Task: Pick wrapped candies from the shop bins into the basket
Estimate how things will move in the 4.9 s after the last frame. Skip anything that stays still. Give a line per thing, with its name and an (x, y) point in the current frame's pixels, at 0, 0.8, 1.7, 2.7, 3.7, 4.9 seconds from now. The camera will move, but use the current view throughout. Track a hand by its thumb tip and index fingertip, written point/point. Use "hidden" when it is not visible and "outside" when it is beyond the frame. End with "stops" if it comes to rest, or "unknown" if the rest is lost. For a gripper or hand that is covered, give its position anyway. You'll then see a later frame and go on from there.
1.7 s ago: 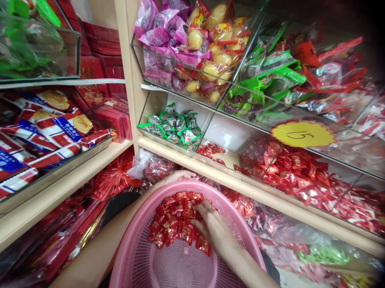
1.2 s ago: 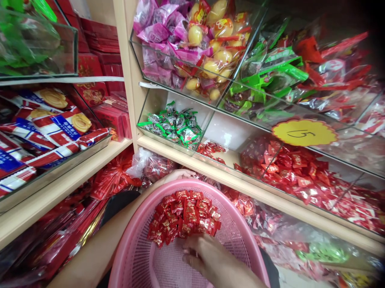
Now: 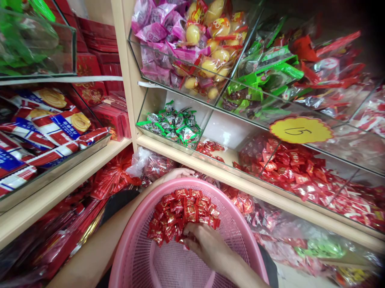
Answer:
right hand: (187, 240)/(186, 243) (202, 252)/(189, 251) (188, 271)/(185, 260) (207, 235)/(204, 230) (203, 260)/(195, 255) (194, 259)/(184, 253)

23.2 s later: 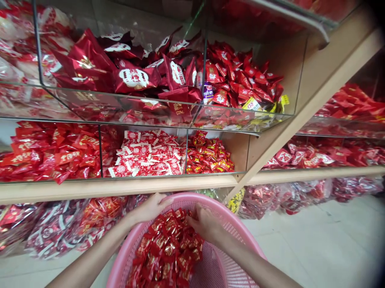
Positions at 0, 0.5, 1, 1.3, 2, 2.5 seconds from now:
pink plastic basket: (189, 247) (187, 251) (186, 251) (190, 252) (191, 237) (194, 225)
pile of red and gold wrapped candies: (167, 250) (166, 253) (166, 253) (167, 252) (169, 241) (171, 230)
left hand: (174, 199)/(163, 207) (174, 199)/(163, 206) (171, 199)/(161, 206) (170, 198)/(160, 206) (167, 198)/(162, 207) (166, 198)/(165, 206)
right hand: (190, 216)/(194, 213) (192, 214)/(191, 209) (195, 208)/(197, 202) (203, 217)/(205, 226) (189, 217)/(193, 211) (205, 163)/(207, 137)

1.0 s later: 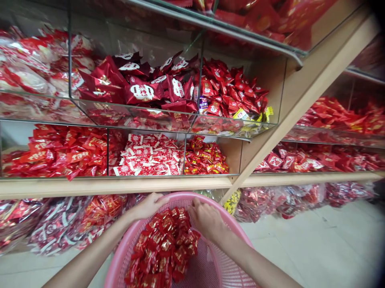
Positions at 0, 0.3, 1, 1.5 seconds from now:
pink plastic basket: (182, 246) (186, 248) (187, 235) (190, 223)
pile of red and gold wrapped candies: (163, 248) (164, 247) (166, 238) (168, 227)
right hand: (191, 207)/(193, 203) (199, 216)/(200, 224) (186, 215)/(189, 211) (202, 166)/(204, 142)

